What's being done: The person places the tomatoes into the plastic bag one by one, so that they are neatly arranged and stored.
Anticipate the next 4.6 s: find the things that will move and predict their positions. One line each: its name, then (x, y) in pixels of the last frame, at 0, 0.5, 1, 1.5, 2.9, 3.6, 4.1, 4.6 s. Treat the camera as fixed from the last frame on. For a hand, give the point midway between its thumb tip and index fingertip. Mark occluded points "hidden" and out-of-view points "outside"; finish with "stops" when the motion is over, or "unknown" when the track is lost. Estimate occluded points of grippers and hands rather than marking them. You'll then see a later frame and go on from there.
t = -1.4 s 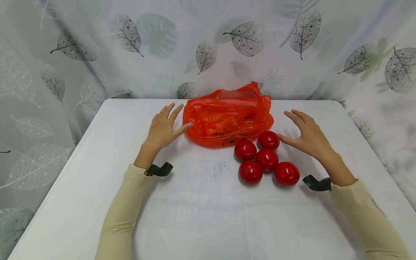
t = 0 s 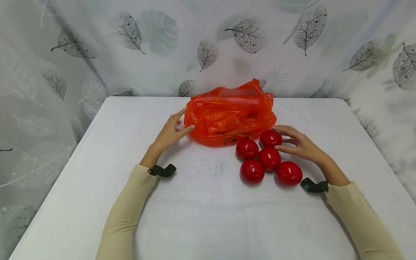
red tomato: (270, 139) (270, 139) (271, 140) (271, 139) (272, 130) (266, 123) (261, 120) (250, 117)
left hand: (192, 117) (197, 122) (196, 124) stops
right hand: (277, 139) (276, 140) (276, 140) (276, 140) (279, 129) (274, 122) (268, 119) (257, 115)

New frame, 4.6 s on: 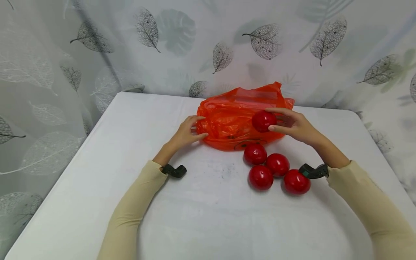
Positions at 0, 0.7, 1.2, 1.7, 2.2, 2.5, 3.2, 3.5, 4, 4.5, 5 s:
red tomato: (264, 121) (252, 116) (246, 111) (241, 109) (238, 109) (235, 109) (230, 109) (229, 109) (228, 103) (225, 110) (224, 117)
right hand: (271, 120) (258, 114) (251, 109) (246, 106) (243, 105) (239, 105) (234, 104) (232, 105) (232, 100) (227, 105) (224, 114)

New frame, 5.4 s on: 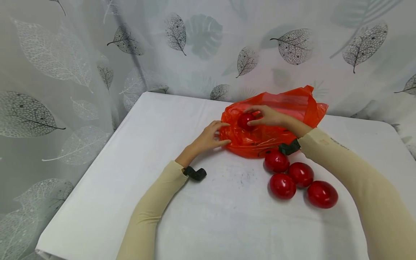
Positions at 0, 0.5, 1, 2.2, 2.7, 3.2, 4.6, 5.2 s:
right hand: (248, 118) (250, 119) (252, 121) (263, 126) (271, 132) (279, 136) (302, 161) (302, 171)

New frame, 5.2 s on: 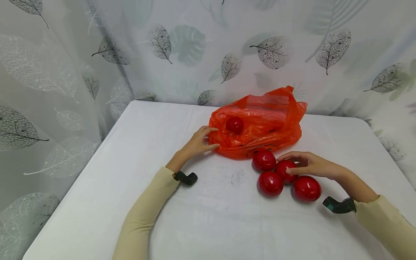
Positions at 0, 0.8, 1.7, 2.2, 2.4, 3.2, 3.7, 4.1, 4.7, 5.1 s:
red tomato: (286, 171) (286, 171) (287, 155) (284, 149) (283, 147) (280, 140) (279, 137) (271, 131) (268, 128) (265, 124)
right hand: (286, 167) (287, 165) (289, 149) (287, 141) (285, 140) (282, 132) (282, 129) (275, 124) (272, 120) (269, 116)

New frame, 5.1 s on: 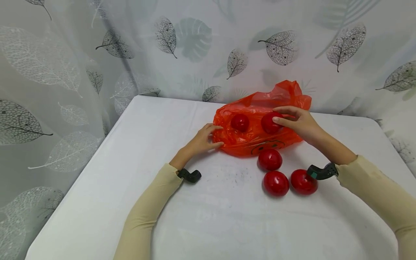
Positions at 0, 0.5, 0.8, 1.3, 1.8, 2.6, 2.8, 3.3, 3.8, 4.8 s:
red tomato: (272, 123) (276, 123) (275, 125) (274, 131) stops
right hand: (276, 114) (279, 113) (278, 116) (275, 123) (273, 126) (279, 128) (280, 127) (284, 132) (300, 134) (312, 167)

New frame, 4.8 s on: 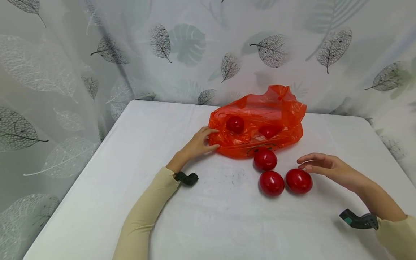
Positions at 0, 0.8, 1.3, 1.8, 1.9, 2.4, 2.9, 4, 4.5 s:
red tomato: (299, 181) (299, 180) (298, 180) (300, 175) (300, 174) (298, 167) (292, 157) (268, 142) (260, 133)
right hand: (304, 166) (300, 180) (298, 178) (301, 173) (301, 172) (299, 163) (294, 154) (269, 139) (262, 130)

